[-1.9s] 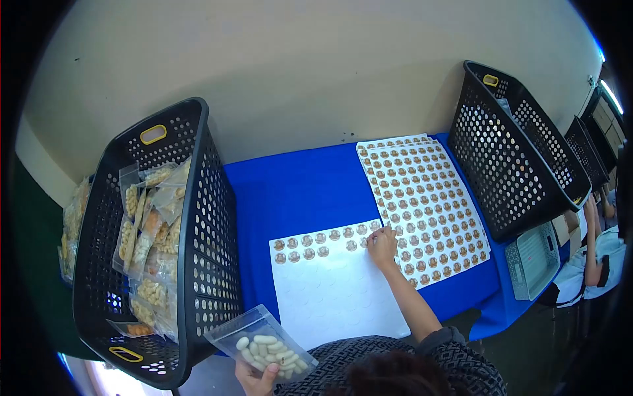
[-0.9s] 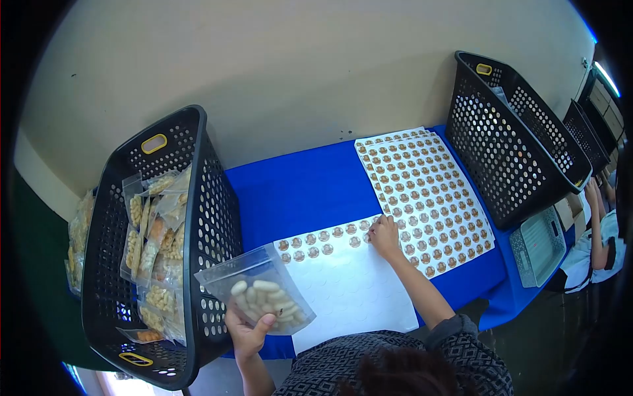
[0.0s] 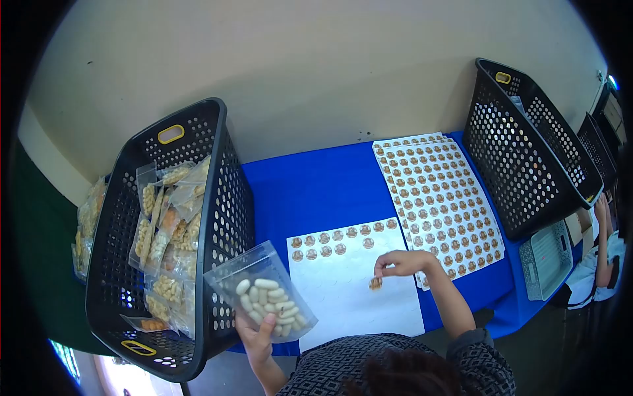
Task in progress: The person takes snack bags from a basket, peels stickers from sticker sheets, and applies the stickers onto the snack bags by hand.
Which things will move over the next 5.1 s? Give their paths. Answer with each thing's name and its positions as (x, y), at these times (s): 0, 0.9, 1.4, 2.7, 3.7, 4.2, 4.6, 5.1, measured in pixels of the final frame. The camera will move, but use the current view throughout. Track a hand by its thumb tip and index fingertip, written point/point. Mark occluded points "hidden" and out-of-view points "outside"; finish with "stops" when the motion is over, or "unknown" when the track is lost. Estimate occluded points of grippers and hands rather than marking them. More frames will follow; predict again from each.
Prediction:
clear zip bag of white oblong snacks: (264, 296) (328, 299) (326, 300) (327, 300) (319, 301) (321, 306) (326, 302) (323, 316)
round brown logo sticker: (376, 283) (334, 316) (332, 315) (334, 315) (327, 312) (326, 322) (335, 313) (330, 327)
left hand: (272, 316)/(249, 287) (344, 323)/(321, 295) (336, 320)/(317, 296) (339, 320)/(321, 297) (324, 315)/(308, 298) (319, 313)/(309, 295) (330, 315)/(314, 294) (301, 297)/(305, 294)
right hand: (379, 274)/(377, 276) (343, 311)/(349, 300) (341, 310)/(346, 300) (343, 311)/(347, 300) (333, 313)/(334, 315) (330, 321)/(334, 315) (334, 317)/(335, 299) (330, 334)/(332, 319)

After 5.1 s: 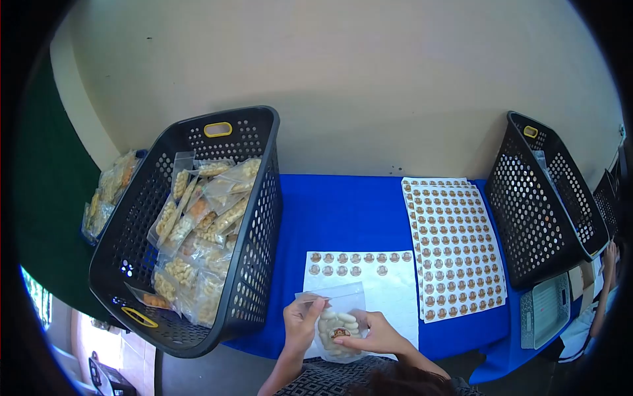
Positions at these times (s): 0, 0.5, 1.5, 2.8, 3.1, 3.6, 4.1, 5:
clear zip bag of white oblong snacks: (336, 323) (351, 323) (357, 329) (350, 324) (354, 333) (344, 313) (350, 310) (354, 331)
round brown logo sticker: (340, 335) hidden hidden (353, 335) (353, 332) (354, 326) (354, 320) (356, 341)
left hand: (321, 302)/(325, 300) (343, 317)/(353, 315) (342, 328)/(348, 322) (340, 325)/(340, 313) (351, 326)/(346, 326) (346, 315)/(340, 311) (350, 318)/(341, 311) (330, 313)/(330, 316)
right hand: (339, 341)/(342, 328) (358, 318)/(358, 315) (361, 329)/(372, 303) (365, 325)/(376, 299) (360, 319)/(360, 318) (352, 324)/(357, 308) (359, 315)/(362, 313) (362, 329)/(359, 318)

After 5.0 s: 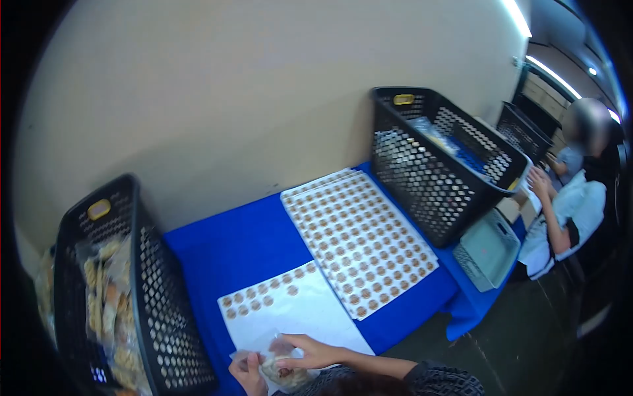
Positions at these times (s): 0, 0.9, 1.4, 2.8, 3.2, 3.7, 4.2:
clear zip bag of white oblong snacks: (277, 364) (472, 141) hidden hidden hidden hidden hidden
clear zip bag of orange round snacks: (112, 307) (112, 307) (112, 307) (149, 330) (273, 345) (257, 342) (250, 344)
left hand: (247, 355)/(251, 357) (247, 356)/(240, 347) unknown
right hand: (279, 362)/(275, 351) (463, 144)/(458, 142) (280, 349)/(274, 332) (266, 361)/(260, 354) (276, 336)/(257, 342) (280, 318)/(278, 313) (296, 290)/(298, 286)

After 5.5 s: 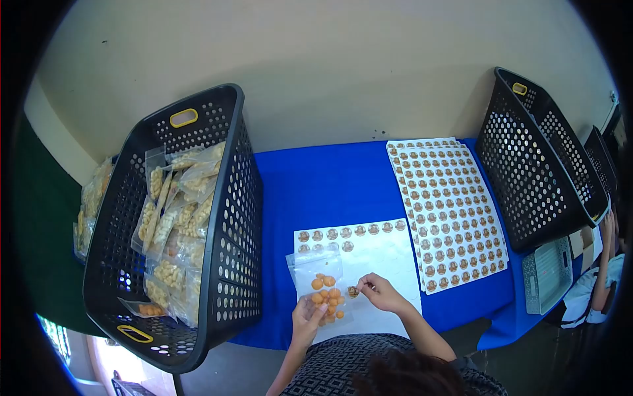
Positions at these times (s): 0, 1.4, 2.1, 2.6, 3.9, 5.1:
clear zip bag of orange round snacks: (321, 290) (336, 292) (340, 293) (340, 294) (335, 288) (345, 299)
round brown logo sticker: (353, 291) (341, 300) (345, 300) (344, 302) (340, 296) (348, 306)
left hand: (326, 305)/(319, 296) (343, 310)/(332, 296) (352, 312)/(337, 297) (350, 312)/(337, 298) (351, 312)/(335, 294) (358, 323)/(342, 305)
right hand: (360, 289)/(359, 290) (353, 299)/(354, 295) (357, 299)/(359, 294) (354, 299)/(356, 294) (350, 311)/(351, 306) (353, 301)/(355, 297)

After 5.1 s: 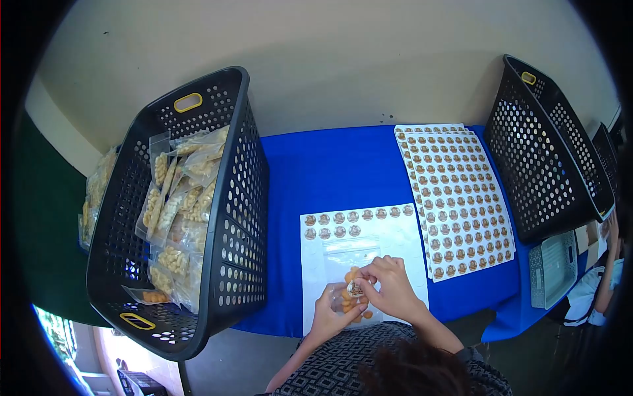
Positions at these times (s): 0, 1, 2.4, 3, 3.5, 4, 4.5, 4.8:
clear zip bag of orange round snacks: (352, 280) (347, 278) (355, 288) (398, 335) (472, 304) (525, 274) (527, 292) (531, 256)
round brown logo sticker: (355, 287) (351, 283) (358, 296) (398, 345) hidden hidden hidden hidden
left hand: (365, 306)/(348, 286) (360, 302)/(344, 283) (354, 309)/(350, 293) (397, 315)/(398, 317) (472, 297)/(467, 298) (531, 293)/(521, 265) (521, 280)/(515, 274) (525, 257)/(524, 254)
right hand: (361, 282)/(362, 278) (364, 287)/(364, 284) (354, 300)/(360, 279) (408, 310)/(398, 299) (481, 293)/(478, 290) (529, 299)/(522, 276) (533, 276)/(528, 277) (535, 249)/(535, 246)

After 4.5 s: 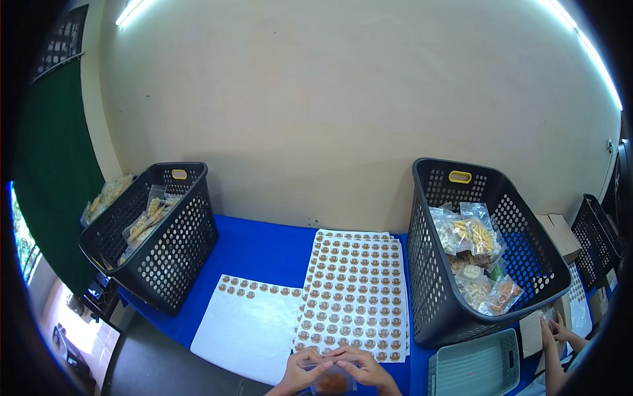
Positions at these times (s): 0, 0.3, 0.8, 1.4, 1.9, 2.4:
clear zip bag of orange round snacks: (333, 378) (346, 346) (333, 325) (348, 332) (334, 328) (417, 265)
round brown logo sticker: hidden hidden hidden (348, 338) (335, 336) (416, 259)
left hand: (326, 364)/(328, 358) (334, 343)/(335, 341) (350, 347)/(335, 318) (346, 341)/(341, 335) (331, 335)/(331, 333) (303, 354)/(301, 336)
right hand: (337, 363)/(330, 362) (356, 343)/(357, 339) (343, 347)/(340, 327) (366, 314)/(360, 313) (338, 341)/(341, 336) (449, 292)/(452, 272)

